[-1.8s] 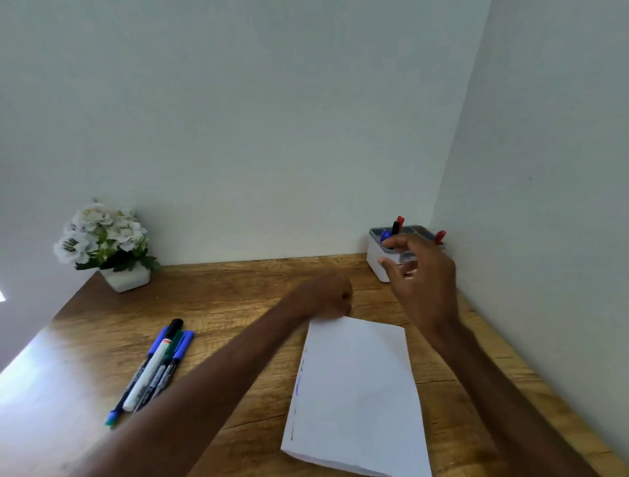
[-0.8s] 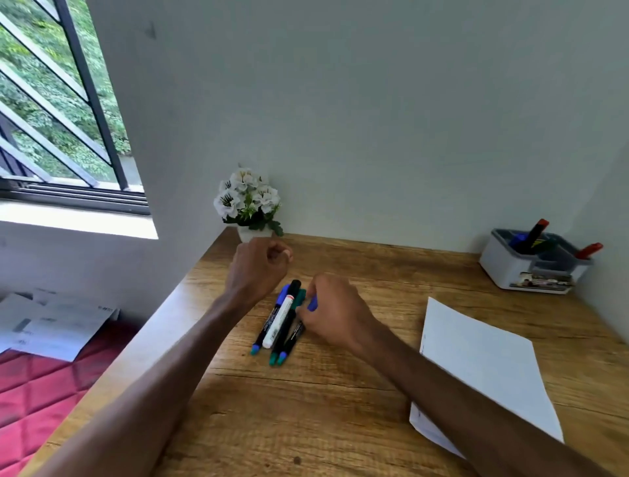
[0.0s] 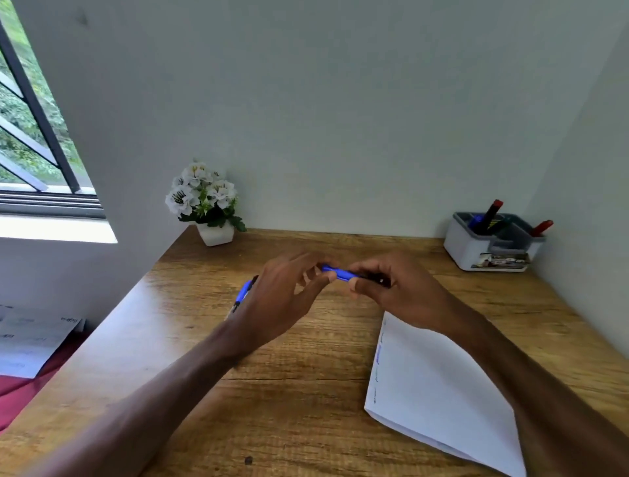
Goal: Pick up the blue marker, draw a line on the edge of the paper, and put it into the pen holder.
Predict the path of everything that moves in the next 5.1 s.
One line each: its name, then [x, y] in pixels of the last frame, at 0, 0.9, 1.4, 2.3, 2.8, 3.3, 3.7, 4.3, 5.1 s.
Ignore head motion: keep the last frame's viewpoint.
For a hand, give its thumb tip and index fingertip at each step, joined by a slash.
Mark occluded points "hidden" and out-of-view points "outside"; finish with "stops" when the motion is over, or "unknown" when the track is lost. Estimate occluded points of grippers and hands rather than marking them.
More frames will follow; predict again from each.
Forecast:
blue marker with black barrel: [368, 278] [419, 282] [432, 260] [430, 303] [426, 295] [424, 295] [424, 294] [425, 292] [439, 282]
blue marker cap: [338, 273] [368, 275] [371, 285] [375, 295] [370, 291] [371, 292] [372, 292] [372, 293] [369, 288]
left hand: [331, 272]/[333, 262] [357, 280]/[355, 278] [387, 329]/[370, 301] [386, 349]/[370, 314] [388, 349]/[370, 307] unknown
right hand: [349, 282]/[338, 279] [400, 270]/[392, 275] [408, 268]/[396, 265] [392, 319]/[381, 315] [391, 315]/[387, 318] [390, 315]/[385, 318] [389, 312]/[384, 316] [386, 306]/[383, 311] [397, 289]/[392, 290]

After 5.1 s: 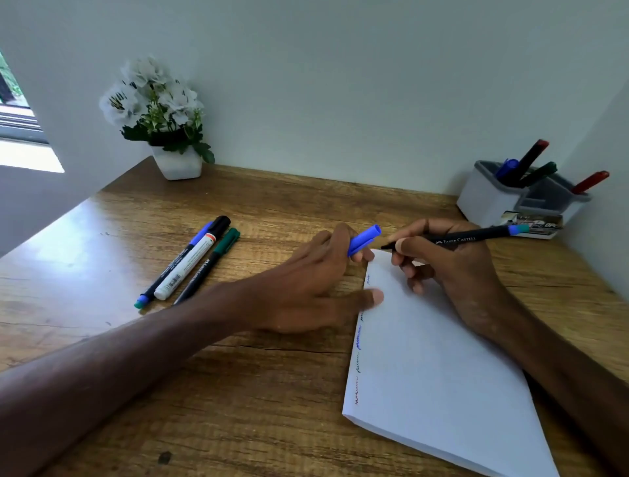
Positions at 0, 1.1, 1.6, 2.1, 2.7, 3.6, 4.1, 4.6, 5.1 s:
blue marker with black barrel: [455, 238] [473, 225] [428, 235] [422, 234] [387, 236] outside [602, 166] [583, 186] [583, 186]
blue marker cap: [364, 239] [357, 231] [368, 245] [371, 247] [351, 218] outside [621, 146] [589, 181] [589, 181]
left hand: [379, 295]/[355, 268] [355, 235]/[354, 247] [374, 241]/[365, 260] [375, 235]/[381, 269] [368, 211]/[371, 220] [445, 279]/[449, 264] stops
right hand: [400, 244]/[392, 245] [429, 216]/[413, 219] [400, 231]/[398, 236] [389, 233]/[386, 235] [401, 244]/[395, 226] outside [613, 163]/outside [585, 180]/[627, 137] [558, 167]/[570, 145]

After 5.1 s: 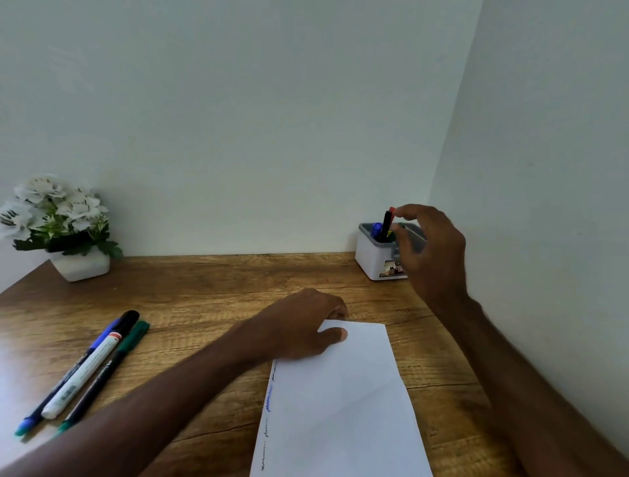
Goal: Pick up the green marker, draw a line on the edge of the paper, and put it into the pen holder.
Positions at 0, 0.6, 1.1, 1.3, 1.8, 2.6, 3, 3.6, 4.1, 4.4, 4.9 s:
green marker with black barrel: [105, 374] [105, 374] [105, 374] [105, 374] [138, 370] [288, 297] [310, 307] [307, 318] [348, 279] [333, 248] [343, 300]
green marker cap: [134, 335] [134, 335] [134, 335] [149, 331] [188, 320] [253, 303] [283, 307] [278, 315] [247, 292] [247, 313] [259, 338]
left hand: [345, 326]/[347, 312] [219, 288]/[225, 286] [140, 274]/[149, 274] [120, 269]/[130, 271] [150, 275]/[158, 276] [239, 307]/[248, 291] [289, 312]/[284, 297] [275, 321]/[270, 303] [240, 304]/[253, 293] [240, 324]/[259, 326] [293, 362]/[290, 309]
right hand: [397, 228]/[400, 213] [264, 304]/[257, 299] [188, 363]/[171, 356] [120, 369]/[86, 355] [154, 364]/[125, 365] [293, 303]/[288, 285] [296, 313]/[287, 302] [290, 320]/[278, 309] [348, 264]/[331, 258] [320, 286]/[306, 271] [313, 286]/[300, 295]

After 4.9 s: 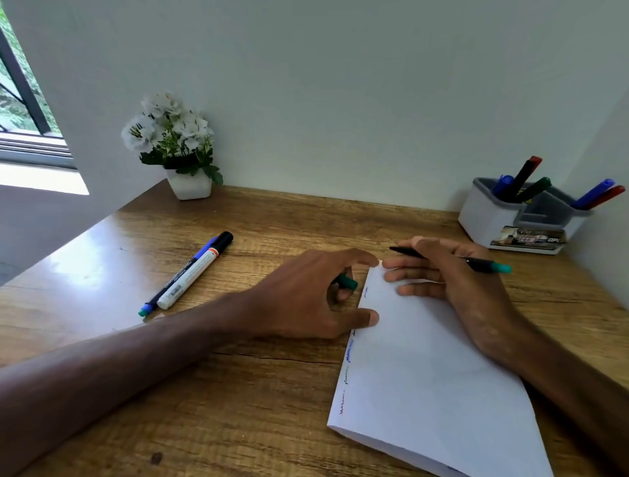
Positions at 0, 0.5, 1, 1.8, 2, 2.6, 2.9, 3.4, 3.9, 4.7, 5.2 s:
green marker with black barrel: [452, 260] [455, 260] [441, 269] [440, 268] [438, 269] [438, 265] [438, 264] [437, 264] [438, 262] [446, 258] [438, 261]
left hand: [384, 314]/[385, 259] [397, 332]/[387, 267] [396, 331]/[384, 270] [395, 334]/[385, 276] [395, 333]/[385, 276] [392, 332]/[383, 278] [393, 332]/[381, 274] [394, 332]/[380, 266] stops
right hand: [416, 238]/[397, 246] [405, 251]/[395, 245] [386, 284]/[387, 290] [386, 284]/[390, 291] [386, 282]/[389, 291] [389, 279]/[389, 286] [387, 276]/[389, 284] [389, 274]/[390, 283] [390, 272]/[390, 281] [394, 268]/[393, 273] [389, 273]/[392, 280]

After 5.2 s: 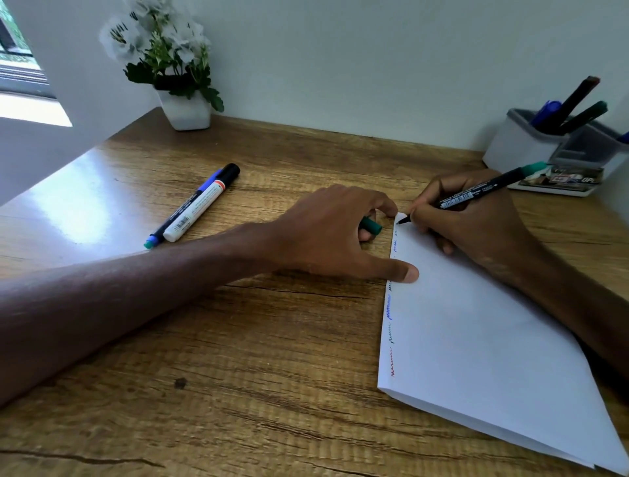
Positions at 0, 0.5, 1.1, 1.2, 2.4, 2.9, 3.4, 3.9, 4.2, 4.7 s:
green marker with black barrel: [473, 194] [473, 192] [503, 176] [508, 170] [472, 182] [486, 177] [446, 157] [549, 108] outside outside
green marker cap: [371, 225] [370, 225] [359, 208] [367, 200] [403, 190] [419, 191] [390, 163] [594, 47] outside outside
left hand: [419, 266]/[405, 203] [420, 267]/[405, 204] [406, 203]/[396, 195] [368, 176]/[388, 194] [399, 182]/[417, 155] [416, 179]/[439, 143] [400, 163]/[402, 163] [598, 59]/[582, 62] [507, 168]/[494, 159] [496, 202]/[471, 197]
right hand: [413, 209]/[416, 216] [415, 207]/[415, 214] [436, 175]/[440, 172] [444, 167]/[445, 160] [442, 158]/[438, 183] [438, 146]/[454, 188] [481, 144]/[462, 148] [535, 113]/[534, 100] outside outside

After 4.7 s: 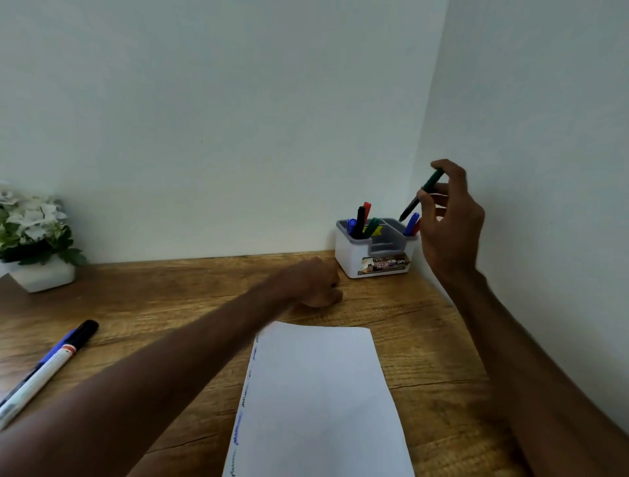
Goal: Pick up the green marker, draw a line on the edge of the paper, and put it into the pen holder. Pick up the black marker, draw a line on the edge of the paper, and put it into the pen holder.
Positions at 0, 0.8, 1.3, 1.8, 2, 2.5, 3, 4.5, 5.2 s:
green marker with black barrel: [422, 194] [401, 228] stops
black marker with white barrel: [44, 372] [44, 372] [44, 372] [44, 372] [44, 372] [66, 375] [137, 332] [252, 343] [264, 315]
green marker cap: [433, 179] [412, 209] [400, 225] stops
black marker cap: [83, 333] [83, 333] [83, 333] [83, 333] [83, 333] [101, 336] [171, 285] [226, 335] [203, 316]
left hand: [343, 293]/[329, 290] [346, 293]/[333, 289] [315, 294]/[312, 293] [121, 309]/[125, 310] [37, 321]/[26, 329] [86, 362]/[57, 362] [146, 330]/[129, 333] [209, 352]/[221, 320] [201, 329]/[196, 320]
right hand: [422, 193]/[439, 164] [406, 218]/[415, 191] [304, 234]/[297, 227] [181, 353]/[168, 348] [178, 359]/[168, 351] [182, 363]/[170, 357] [178, 322]/[174, 311] [205, 353]/[200, 346] [265, 300]/[242, 308]

